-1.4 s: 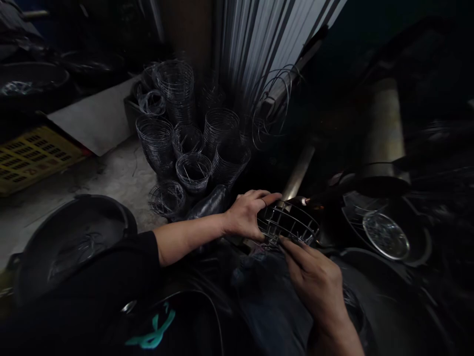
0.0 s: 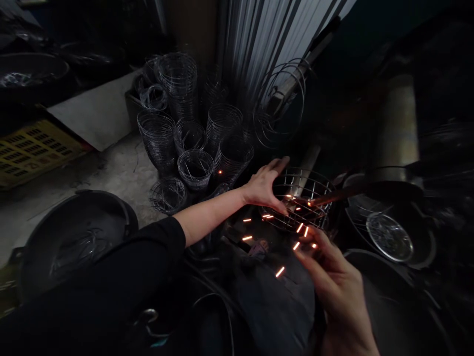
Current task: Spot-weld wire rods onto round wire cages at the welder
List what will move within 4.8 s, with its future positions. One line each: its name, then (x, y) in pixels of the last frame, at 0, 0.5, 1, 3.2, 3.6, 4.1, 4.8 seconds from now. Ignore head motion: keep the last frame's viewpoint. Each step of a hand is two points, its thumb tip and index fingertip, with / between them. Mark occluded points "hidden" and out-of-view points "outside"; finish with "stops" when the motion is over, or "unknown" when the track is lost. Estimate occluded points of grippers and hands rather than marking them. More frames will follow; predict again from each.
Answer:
round wire cage: (300, 201) (279, 226) (285, 233) (301, 199) (291, 211) (282, 234) (301, 216)
left hand: (284, 214)/(284, 161) (261, 244)/(267, 189) (269, 252)/(277, 199) (298, 208)/(292, 164) (267, 217)/(264, 182) (270, 249)/(277, 200) (284, 226)/(293, 183)
right hand: (295, 254)/(305, 228) (276, 270)/(266, 260) (284, 256)/(277, 240) (311, 236)/(314, 221) (274, 271)/(271, 253) (280, 254)/(274, 239) (299, 229)/(295, 221)

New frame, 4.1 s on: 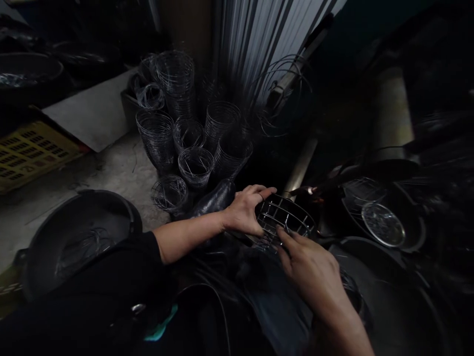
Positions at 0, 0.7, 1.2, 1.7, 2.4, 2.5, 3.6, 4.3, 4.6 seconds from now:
round wire cage: (285, 222) (302, 205) (301, 199) (300, 192) (277, 230) (262, 244) (261, 246) (272, 238) (281, 231)
left hand: (274, 237)/(279, 191) (287, 214)/(293, 175) (291, 203)/(295, 166) (293, 197)/(293, 154) (257, 236)/(262, 193) (253, 253)/(262, 207) (243, 255)/(256, 210) (257, 251)/(270, 204) (262, 245)/(277, 200)
right hand: (284, 240)/(277, 227) (301, 216)/(296, 210) (304, 204)/(301, 197) (300, 233)/(306, 218) (287, 328)/(283, 336) (284, 326)/(279, 327) (316, 315)/(324, 300) (271, 281)/(261, 269) (280, 253)/(272, 238)

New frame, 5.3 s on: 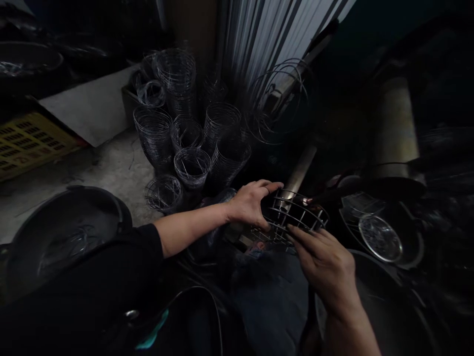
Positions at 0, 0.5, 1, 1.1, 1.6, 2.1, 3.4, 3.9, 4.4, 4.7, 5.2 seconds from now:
round wire cage: (294, 219) (296, 212) (293, 200) (295, 200) (270, 232) (283, 230) (292, 207) (289, 200) (271, 235) (280, 232) (295, 216)
left hand: (272, 232)/(285, 186) (275, 221)/(285, 178) (285, 208)/(286, 165) (281, 211)/(282, 160) (256, 247)/(267, 193) (270, 247)/(279, 197) (291, 211)/(292, 172) (269, 213)/(264, 175) (259, 252)/(267, 203) (269, 249)/(276, 199) (279, 226)/(289, 184)
right hand: (294, 235)/(288, 227) (296, 221)/(291, 215) (319, 225)/(327, 215) (291, 239)/(303, 220) (266, 250)/(258, 246) (280, 251)/(273, 240) (306, 216)/(305, 204) (275, 254)/(278, 233) (265, 250)/(260, 240) (278, 252)/(271, 241) (293, 228)/(287, 219)

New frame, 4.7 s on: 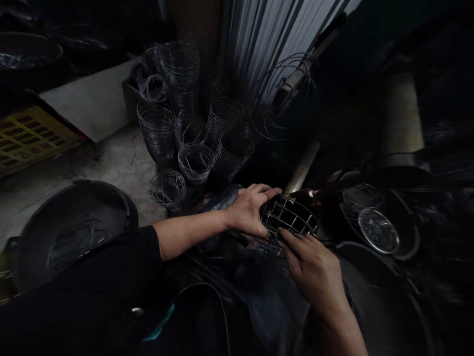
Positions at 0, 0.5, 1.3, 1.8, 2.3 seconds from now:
round wire cage: (287, 222) (301, 207) (301, 195) (292, 191) (284, 222)
left hand: (276, 238)/(283, 191) (286, 216)/(295, 177) (295, 198)/(299, 162) (273, 201)/(267, 173) (266, 228)/(276, 187)
right hand: (285, 240)/(278, 230) (299, 218)/(294, 210) (328, 213)/(336, 206) (286, 279)/(285, 260) (344, 256)/(355, 247)

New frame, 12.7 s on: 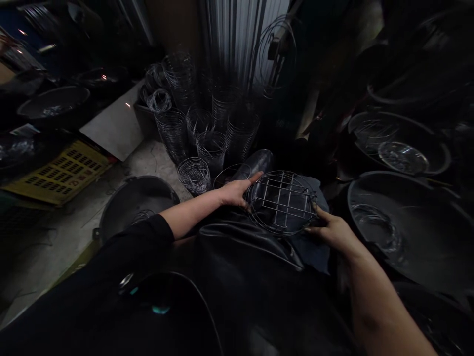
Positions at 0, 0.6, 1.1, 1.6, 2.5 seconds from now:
left hand: (250, 212)/(261, 171) (256, 185)/(265, 163) (255, 189)/(264, 164) (254, 195)/(265, 168) (252, 201)/(259, 175)
right hand: (304, 226)/(306, 205) (316, 208)/(321, 198) (319, 203)/(318, 193) (314, 207)/(315, 196) unknown

